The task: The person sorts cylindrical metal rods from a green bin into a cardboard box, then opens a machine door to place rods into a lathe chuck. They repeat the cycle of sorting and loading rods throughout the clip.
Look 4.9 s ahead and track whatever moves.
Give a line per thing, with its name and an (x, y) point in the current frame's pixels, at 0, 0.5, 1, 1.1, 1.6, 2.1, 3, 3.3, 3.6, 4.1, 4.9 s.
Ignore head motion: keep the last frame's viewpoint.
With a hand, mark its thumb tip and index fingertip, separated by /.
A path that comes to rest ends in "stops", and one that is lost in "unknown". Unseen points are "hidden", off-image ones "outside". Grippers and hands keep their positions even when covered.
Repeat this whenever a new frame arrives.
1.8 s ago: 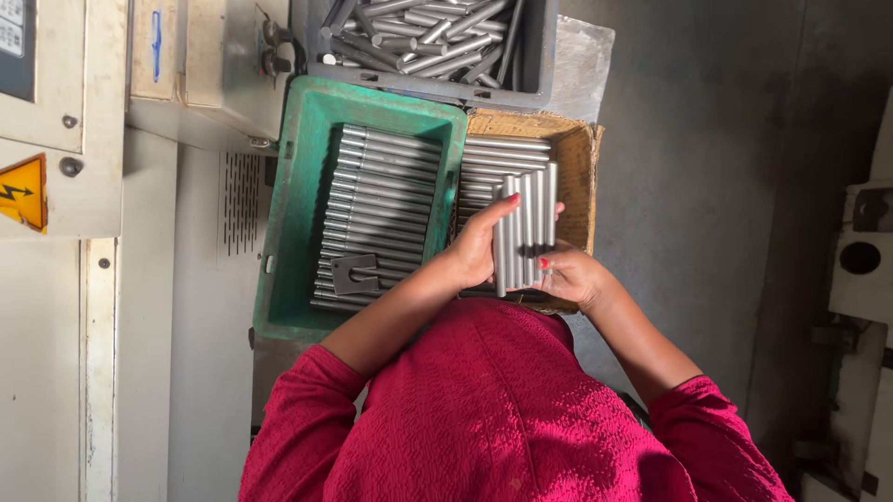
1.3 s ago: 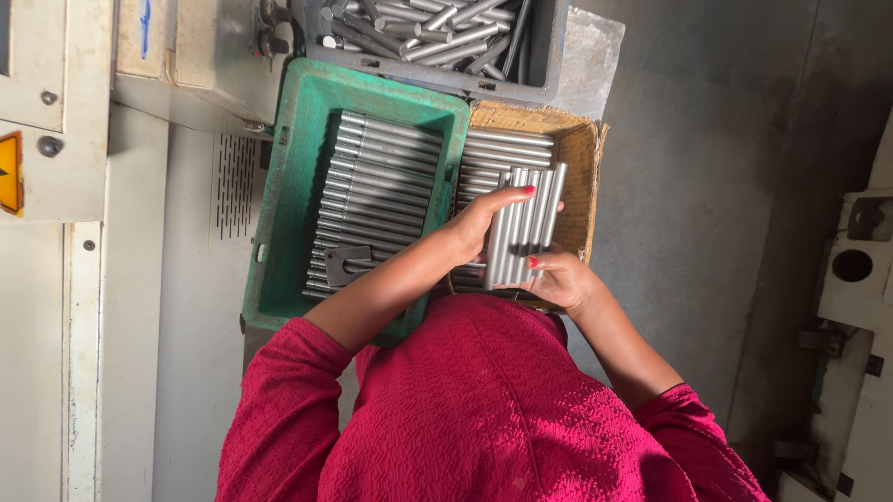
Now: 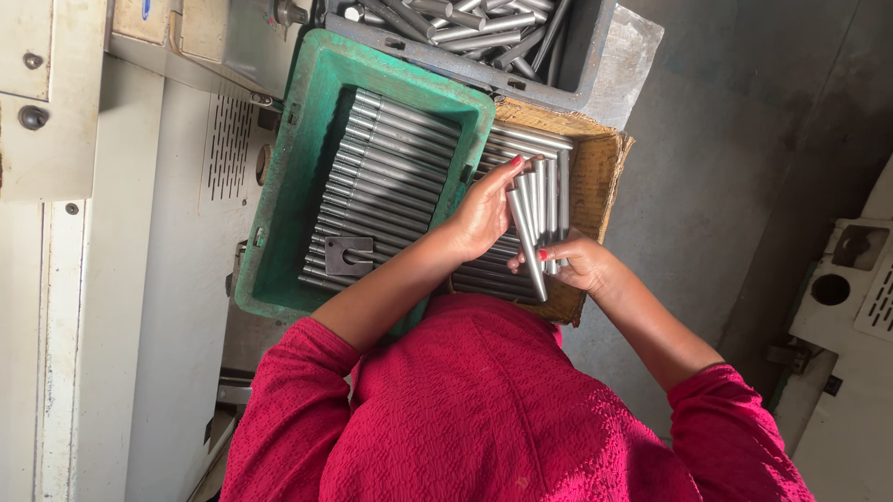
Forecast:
bunch of steel rods: (540, 223) (554, 213) (541, 205) (528, 211) (524, 213) (510, 211) hidden hidden hidden hidden hidden
left hand: (512, 160)/(542, 166) (531, 173)/(536, 155) (468, 169)/(437, 100) (474, 169)/(445, 103) (483, 165)/(471, 113) (483, 166)/(480, 125) (466, 160)/(468, 128) (470, 167)/(473, 134) (469, 159)/(472, 126) (460, 149)/(465, 124) (434, 136)/(450, 121)
right hand: (538, 254)/(521, 235) (543, 250)/(534, 231) (543, 242)/(552, 219) (534, 250)/(535, 229) (530, 218)/(533, 199) (516, 221)/(522, 200) (545, 208)/(551, 184) (544, 219)/(555, 213) (561, 192)/(555, 182) (578, 110)/(584, 71) outside

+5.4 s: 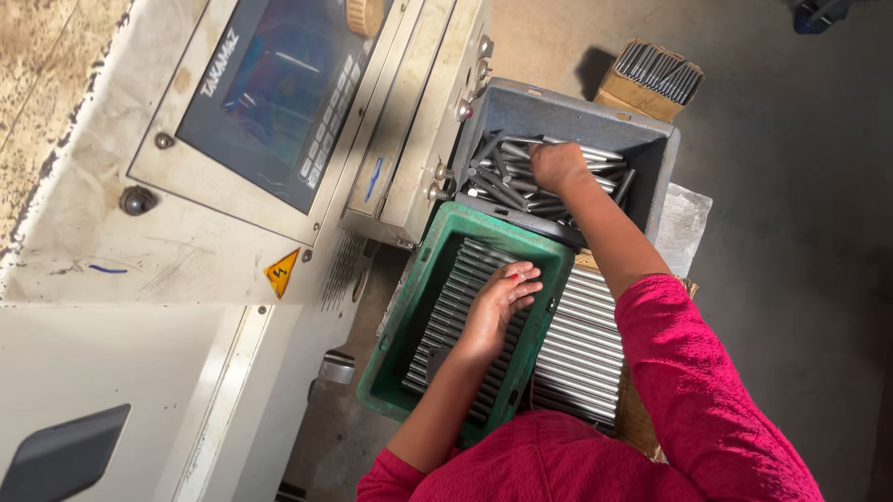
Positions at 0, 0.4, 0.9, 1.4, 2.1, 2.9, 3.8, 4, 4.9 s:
bunch of steel rods: hidden (564, 219) (491, 275) (479, 280) (489, 286) (493, 283) (513, 290) (541, 300) (563, 319)
left hand: (513, 278)/(528, 266) (501, 271)/(515, 250) (459, 259)/(471, 239) (482, 269)/(477, 239) (480, 261)/(491, 239) (489, 266)/(486, 242) (488, 275)/(509, 242) (523, 293)/(541, 253) (572, 318)/(579, 277)
right hand: (527, 158)/(534, 151) (570, 246)/(595, 237) (515, 230)/(505, 210) (480, 178)/(485, 153) (547, 114)/(546, 111) (487, 168)/(512, 169) (630, 307)/(601, 276) (620, 321)/(595, 289) (652, 338)/(628, 294)

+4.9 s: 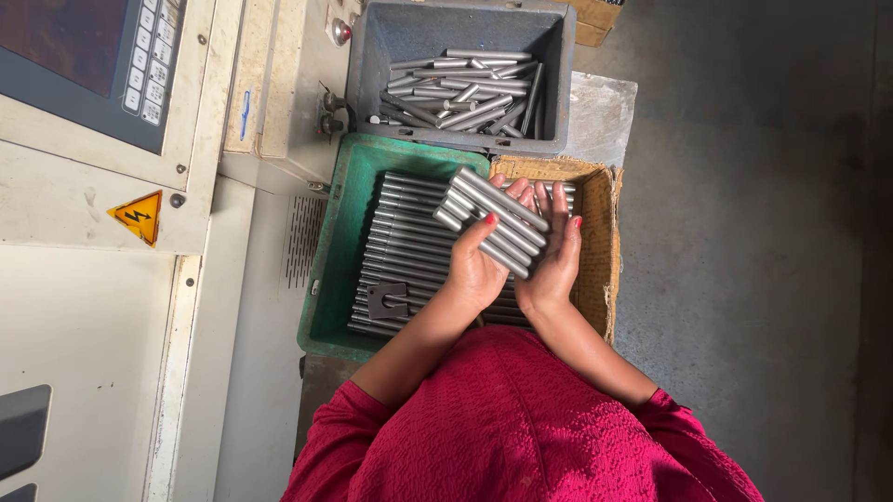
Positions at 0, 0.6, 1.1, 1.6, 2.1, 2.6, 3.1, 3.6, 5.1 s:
bunch of steel rods: (491, 223) (507, 254) (532, 266) (550, 234) (549, 224) (540, 218) (536, 210) (532, 207) hidden
left hand: (492, 216)/(501, 179) (499, 231)/(522, 214) (537, 256)/(556, 240) (547, 226)/(548, 203) (417, 208)/(420, 180) (436, 214)/(444, 185) (442, 215)/(450, 187) (445, 216)/(453, 192) (448, 206)/(455, 186)
right hand: (580, 222)/(555, 187) (554, 267)/(540, 256) (536, 295)/(519, 278) (550, 272)/(534, 254) (558, 254)/(559, 238) (551, 243)/(549, 232) (545, 214)/(546, 198) (549, 212)/(585, 193) (565, 132)/(600, 127)

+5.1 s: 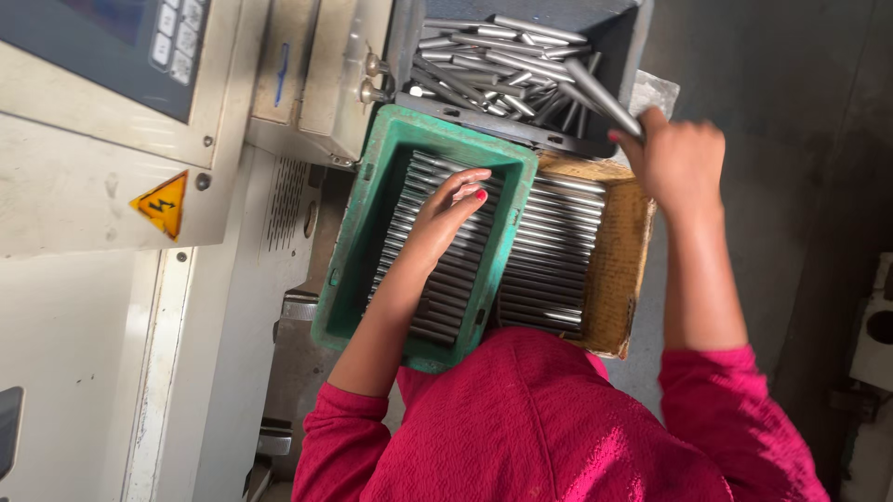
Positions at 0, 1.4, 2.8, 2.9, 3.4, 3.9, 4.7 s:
few steel rods: (603, 99) (567, 181) (563, 182) (563, 182) (563, 182) hidden hidden
steel rod blank: hidden hidden hidden hidden hidden (571, 55) (551, 233)
left hand: (479, 198)/(486, 175) (480, 204)/(485, 186) (485, 206)/(492, 189) (486, 207)/(494, 191) (486, 206)/(494, 189) (444, 189)/(459, 162) (569, 295)/(585, 239)
right hand: (611, 135)/(647, 134) (589, 197)/(614, 181) (588, 195)/(605, 188) (587, 196)/(603, 185) (560, 215)/(569, 202) (541, 80)/(543, 46) (577, 272)/(551, 275)

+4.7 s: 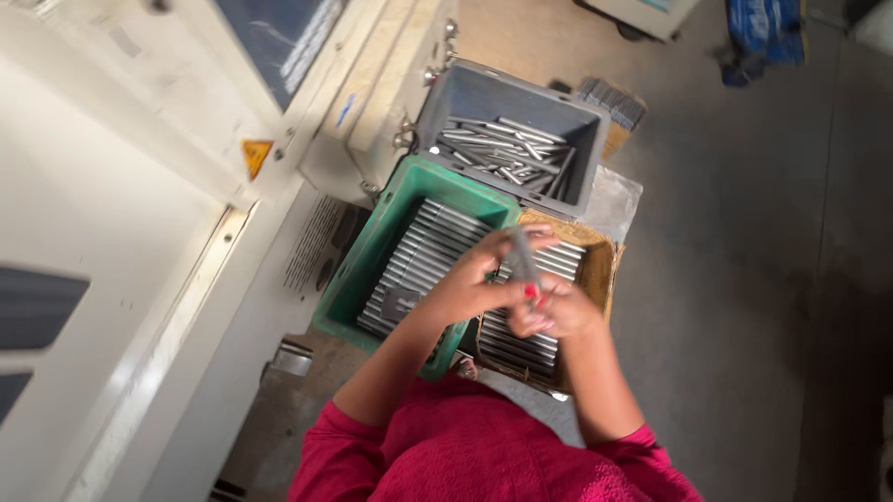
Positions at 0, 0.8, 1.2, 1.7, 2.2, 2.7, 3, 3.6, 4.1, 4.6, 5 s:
steel rod blank: (522, 262) outside outside outside (92, 311) (157, 232) (132, 343) outside outside outside outside
steel rod blank: (530, 268) (198, 474) outside (85, 477) (238, 222) (288, 194) (233, 344) outside outside outside outside
white sliding machine door: (91, 293) (91, 293) (21, 246) outside (127, 108) (78, 72) stops
left hand: (526, 295)/(541, 249) outside outside outside outside outside (220, 335)/(201, 305) outside outside outside outside
right hand: (542, 297)/(521, 300) outside outside (105, 500)/outside (238, 252)/(233, 246) (292, 211)/(283, 198) (283, 324)/(274, 325) (116, 439)/(76, 454) outside outside outside

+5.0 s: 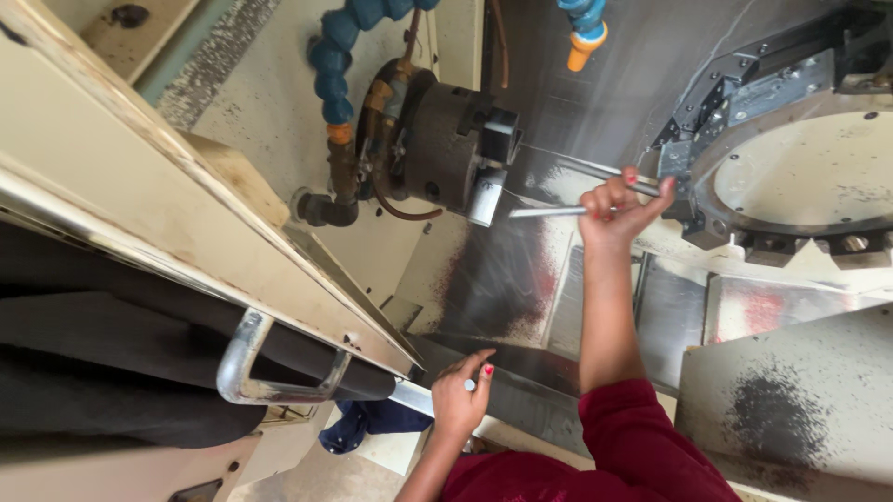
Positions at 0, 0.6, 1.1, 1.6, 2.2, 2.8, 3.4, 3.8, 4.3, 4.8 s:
steel rod blank: (608, 179) (549, 181) (519, 167) (509, 161) (500, 156) (500, 156) hidden hidden hidden hidden
steel rod blank: (469, 385) (477, 392) (485, 387) (474, 374) (469, 348) (617, 448) outside (800, 474) (748, 501) (752, 493)
shiny machined steel rod: (551, 212) (506, 229) (506, 246) (486, 231) (522, 315) hidden outside (864, 373) outside (727, 378)
shiny machined steel rod: outside outside outside outside outside outside outside outside outside (742, 410)
left hand: (490, 364)/(491, 350) (498, 372)/(497, 355) (504, 371)/(502, 355) (494, 358)/(495, 346) (494, 333)/(498, 317) (685, 465)/(687, 446) (769, 500)/(801, 435) (785, 372)/(793, 367) (841, 252)/(841, 260) (639, 398)/(636, 383)
right hand: (678, 180)/(632, 183) (605, 185)/(580, 192) (581, 165)/(562, 145) (556, 150)/(529, 145) (542, 230)/(514, 233) (720, 456)/(713, 429) outside/(740, 493) (771, 472)/(790, 475) (736, 495)/(755, 501) (730, 490)/(768, 489)

